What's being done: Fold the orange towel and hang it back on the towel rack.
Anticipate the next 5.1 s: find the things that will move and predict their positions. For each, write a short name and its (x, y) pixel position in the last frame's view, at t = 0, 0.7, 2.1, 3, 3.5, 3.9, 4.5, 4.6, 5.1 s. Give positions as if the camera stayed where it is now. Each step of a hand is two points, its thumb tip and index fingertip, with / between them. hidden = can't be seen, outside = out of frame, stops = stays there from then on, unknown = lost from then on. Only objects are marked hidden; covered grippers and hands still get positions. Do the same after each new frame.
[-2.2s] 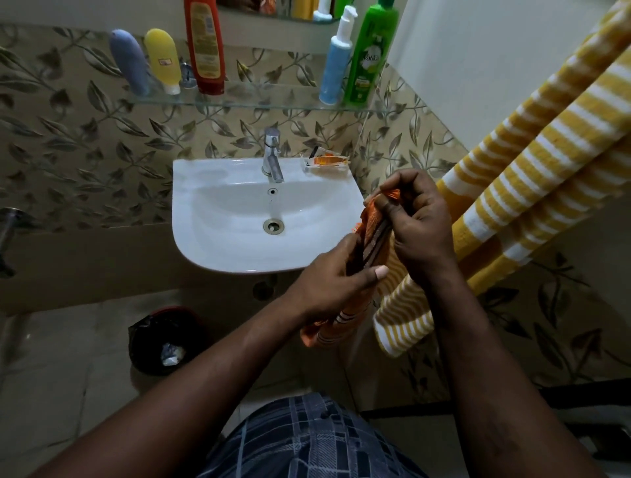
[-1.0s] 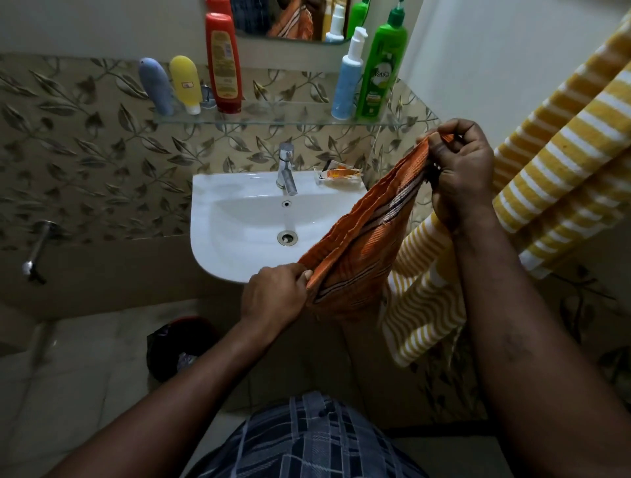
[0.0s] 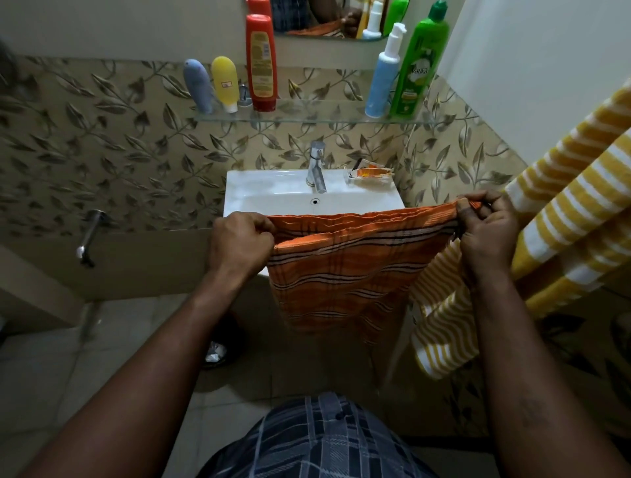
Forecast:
orange striped towel: (350, 271) (352, 283) (363, 267) (344, 249) (331, 255) (331, 255) (340, 256) (342, 258) (355, 246)
left hand: (264, 233)/(275, 228) (283, 231)/(287, 216) (283, 244)/(308, 228) (261, 226)/(259, 231) (247, 218)/(248, 217) (249, 213)/(264, 198) (261, 228)/(277, 210) (260, 231)/(272, 221) (285, 258)/(276, 251)
right hand: (461, 202)/(469, 196) (474, 208)/(483, 202) (450, 181)/(458, 172) (430, 160)/(436, 152) (429, 163)/(435, 153) (433, 157)/(439, 149) (430, 160)/(437, 151) (428, 159)/(435, 151) (421, 150)/(428, 143)

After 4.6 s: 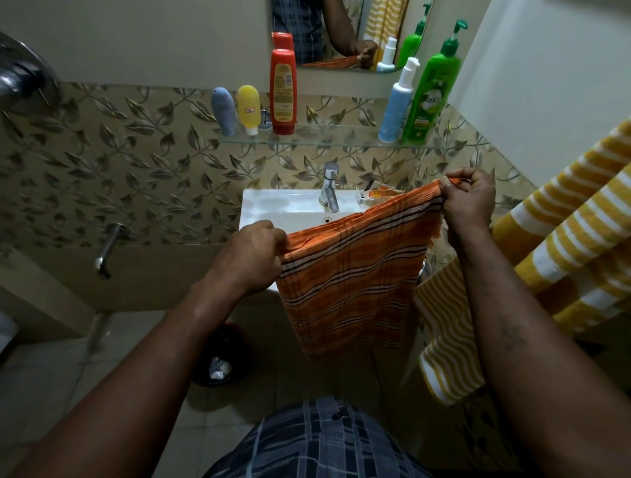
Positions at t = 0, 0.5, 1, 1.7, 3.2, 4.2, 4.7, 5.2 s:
orange striped towel: (357, 276) (370, 265) (359, 287) (349, 283) (361, 260) (358, 256) (368, 256) (369, 258)
left hand: (279, 248)/(290, 238) (302, 274)/(292, 267) (320, 274)/(306, 282) (301, 238)/(292, 245) (291, 200)/(285, 196) (282, 175)/(278, 187) (287, 207)/(280, 201) (314, 199)/(287, 205)
right hand: (442, 183)/(448, 175) (434, 174)/(441, 167) (435, 186)/(439, 178) (442, 186)/(444, 179) (467, 159)/(476, 152) (473, 149)/(483, 143) (474, 143)/(484, 139) (476, 140)/(486, 134)

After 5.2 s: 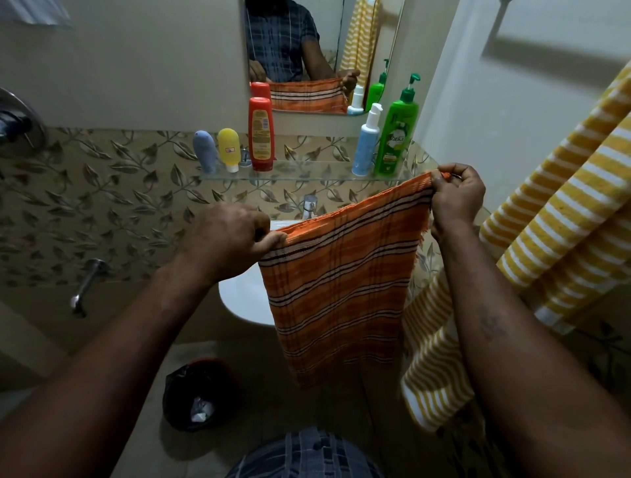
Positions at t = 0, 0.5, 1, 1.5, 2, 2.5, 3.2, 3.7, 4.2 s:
orange striped towel: (342, 286) (340, 282) (344, 284) (329, 283) (327, 291) (333, 314) (349, 357) (346, 362) (348, 351)
left hand: (286, 232)/(261, 239) (273, 225)/(261, 229) (267, 227)/(260, 237) (258, 205)/(261, 217) (298, 214)/(296, 228) (293, 243)/(294, 261) (359, 293)/(356, 290) (350, 294)/(346, 298) (349, 292)/(350, 296)
right hand: (433, 175)/(440, 170) (435, 179)/(442, 175) (429, 180)/(437, 176) (433, 183)/(441, 178) (424, 192)/(427, 188) (413, 235)/(417, 234) (375, 290)/(383, 291) (366, 294)/(379, 294) (359, 292)/(371, 293)

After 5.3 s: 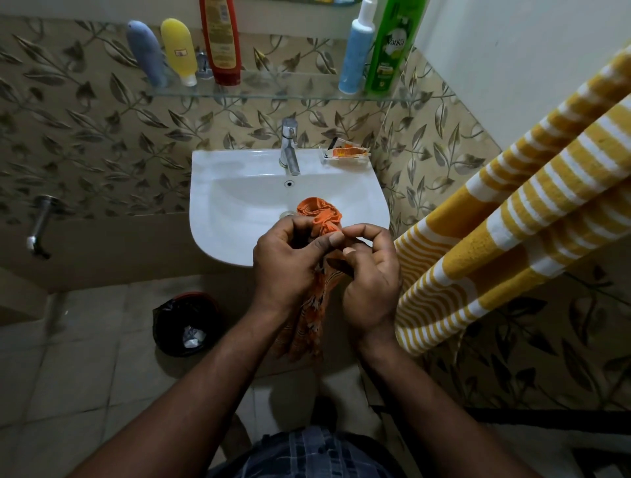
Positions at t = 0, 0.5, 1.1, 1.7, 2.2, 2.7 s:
orange striped towel: (315, 291) (309, 254) (319, 202) (342, 166) (355, 152) (345, 135)
left hand: (338, 234)/(327, 227) (295, 173)/(301, 176) (258, 70)/(259, 75) outside outside outside
right hand: (350, 250)/(345, 235) (351, 214)/(369, 179) (378, 109)/(384, 88) outside (410, 8)/outside outside

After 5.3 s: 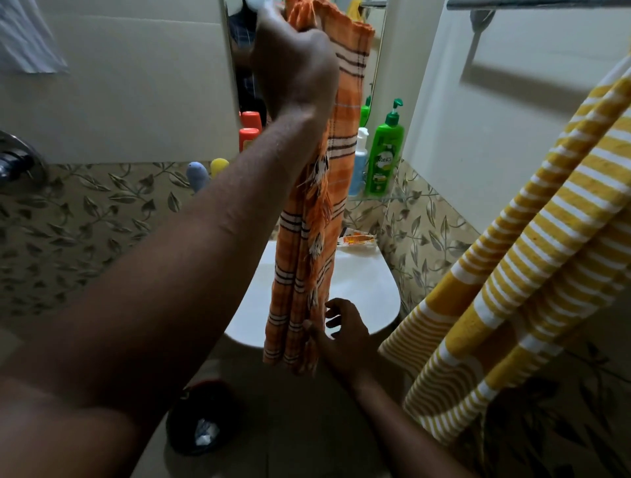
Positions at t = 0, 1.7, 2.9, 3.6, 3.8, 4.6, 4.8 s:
orange striped towel: hidden hidden (335, 313) (315, 302) (322, 314) (322, 312) (314, 333)

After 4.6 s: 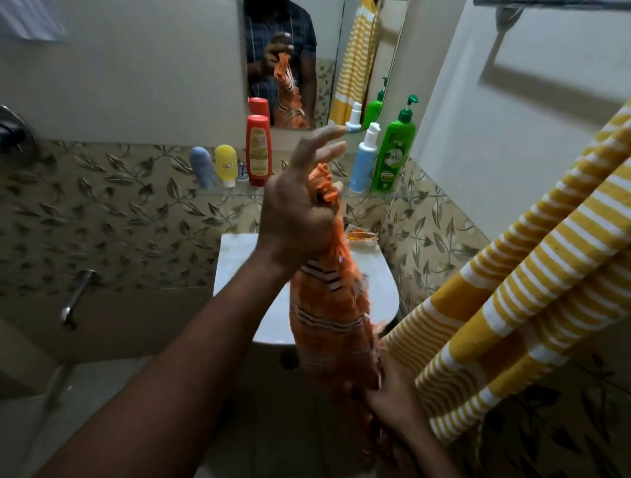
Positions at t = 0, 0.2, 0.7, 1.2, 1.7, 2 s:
orange striped towel: (330, 310) (325, 333) (336, 288) (325, 283) (361, 208) (403, 124)
left hand: (332, 187)/(330, 133) (365, 202)/(381, 142) (329, 170)/(301, 137) (295, 216)/(307, 205) (369, 116)/(375, 95) (413, 32)/outside
right hand: (351, 379)/(361, 355) (338, 319)/(372, 258) (384, 231)/(363, 231) (384, 206)/(376, 195) (440, 105)/(442, 97) (467, 23)/outside

